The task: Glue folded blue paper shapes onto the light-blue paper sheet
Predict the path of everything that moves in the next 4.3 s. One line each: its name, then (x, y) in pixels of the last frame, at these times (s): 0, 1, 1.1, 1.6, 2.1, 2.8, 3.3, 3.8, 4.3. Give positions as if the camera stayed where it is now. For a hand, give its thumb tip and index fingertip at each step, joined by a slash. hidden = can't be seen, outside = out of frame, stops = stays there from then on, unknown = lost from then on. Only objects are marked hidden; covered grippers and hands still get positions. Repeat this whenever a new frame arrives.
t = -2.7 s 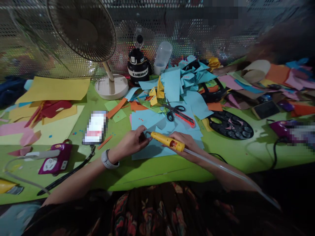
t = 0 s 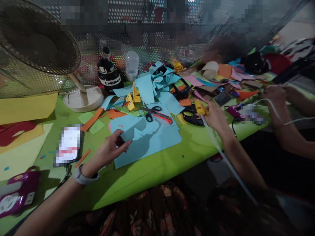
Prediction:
yellow hot glue gun: (200, 108) (193, 116) stops
folded light-blue paper shape: (133, 130) (137, 143) (140, 145) (144, 153) (143, 152) (143, 151) (143, 151) (144, 151) (141, 153)
left hand: (131, 143)/(126, 139) (131, 154)/(127, 150) (132, 156)/(129, 151) (135, 164)/(134, 159) (135, 163)/(134, 160) (136, 161)/(133, 159) (136, 160)/(133, 157) (136, 161)/(133, 159) (135, 164)/(136, 159)
right hand: (196, 114)/(201, 103) (198, 121)/(196, 112) (200, 122)/(198, 114) (140, 123)/(135, 118) (166, 118)/(166, 110) (169, 124)/(170, 113) (182, 117)/(189, 108) unknown

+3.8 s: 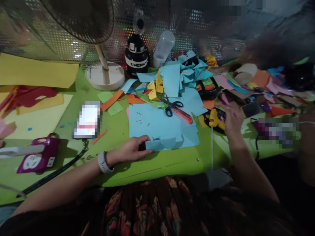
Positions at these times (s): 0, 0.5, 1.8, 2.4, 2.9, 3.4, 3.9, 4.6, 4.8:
folded light-blue paper shape: (161, 144) (159, 145) (157, 123) (158, 126) (158, 126) (158, 126) (158, 126) stops
left hand: (153, 152)/(149, 149) (152, 155)/(152, 149) (161, 133)/(154, 122) (162, 136)/(155, 128) (163, 136)/(154, 128) (163, 139)/(154, 129) (163, 138)/(154, 128) (163, 135)/(157, 127) (162, 135)/(156, 124)

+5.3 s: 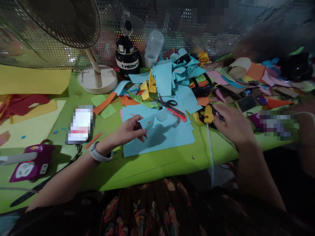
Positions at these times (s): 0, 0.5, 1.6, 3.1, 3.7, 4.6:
folded light-blue paper shape: (153, 119) (154, 122) (154, 123) (149, 128) (149, 128) (148, 130)
left hand: (151, 133)/(146, 125) (151, 133)/(146, 126) (151, 134)/(146, 127) (150, 134)/(147, 130) (153, 135)/(152, 131) (152, 137)/(150, 135)

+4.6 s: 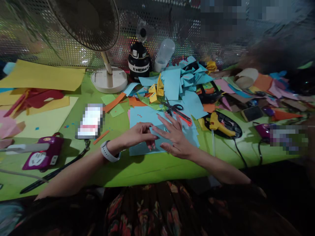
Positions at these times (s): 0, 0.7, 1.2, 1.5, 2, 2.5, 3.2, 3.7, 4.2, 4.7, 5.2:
folded light-blue paper shape: (156, 131) (158, 128) (158, 128) (158, 128) (159, 129) (158, 129) (157, 127) (159, 125) (158, 131) stops
left hand: (160, 138)/(158, 136) (155, 129)/(155, 132) (157, 130)/(154, 133) (157, 130)/(154, 133) (157, 131)/(154, 133) (159, 132)/(154, 134) (158, 131)/(155, 124) (158, 130)/(157, 120) (158, 129)/(153, 134) (157, 130)/(153, 129) (156, 132)/(153, 130)
right hand: (159, 145)/(151, 128) (161, 129)/(156, 116) (160, 129)/(154, 117) (161, 129)/(155, 118) (160, 129)/(155, 118) (160, 130)/(155, 118) (162, 129)/(157, 115) (165, 125)/(160, 112) (161, 131)/(155, 117) (164, 127)/(159, 113) (161, 129)/(156, 115)

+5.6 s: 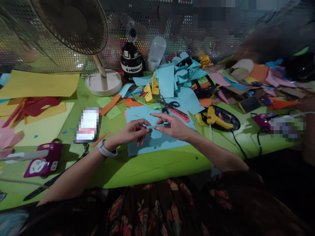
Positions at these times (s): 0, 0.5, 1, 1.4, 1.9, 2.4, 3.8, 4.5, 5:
yellow hot glue gun: (214, 117) (214, 117) (214, 117) (212, 116) (214, 115) (244, 105) (166, 131) stops
folded light-blue paper shape: (155, 128) (157, 134) (162, 135) (161, 132) (161, 133) (160, 131) (150, 122) stops
left hand: (152, 130)/(149, 129) (152, 136)/(149, 135) (153, 139)/(150, 140) (152, 137)/(149, 137) (152, 138)/(149, 137) (152, 135)/(149, 135) (146, 132)/(143, 130) stops
right hand: (156, 128)/(150, 114) (158, 131)/(152, 117) (200, 120)/(198, 108) (213, 124)/(216, 111) (215, 121)/(217, 109) (232, 111)/(233, 106) (163, 139)/(174, 138) stops

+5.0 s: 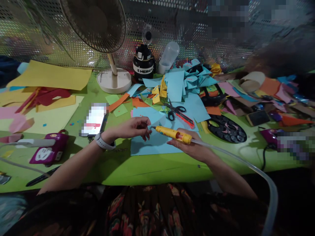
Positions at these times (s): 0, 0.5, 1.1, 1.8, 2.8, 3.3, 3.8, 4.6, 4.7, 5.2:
yellow hot glue gun: (175, 134) (175, 135) (174, 134) (174, 134) (174, 134) (173, 134) (204, 127) (226, 130) (226, 129) (227, 132)
folded light-blue paper shape: (157, 123) (158, 122) (157, 122) (158, 122) (158, 121) (158, 121) (158, 123) (153, 118) (152, 117) (150, 114)
left hand: (153, 133)/(149, 131) (152, 133)/(149, 131) (152, 133)/(149, 130) (152, 134)/(149, 131) (152, 133)/(149, 130) (153, 133)/(149, 131) (152, 132)/(148, 129) (148, 126)/(144, 123) (147, 125)/(143, 122) (145, 122)/(141, 118)
right hand: (168, 142)/(180, 143) (167, 142)/(179, 143) (167, 143)/(179, 143) (167, 142)/(179, 143) (167, 142)/(178, 143) (167, 142)/(178, 143) (195, 130)/(199, 132) (227, 130)/(236, 124) (221, 129)/(231, 126) (232, 123)/(230, 127)

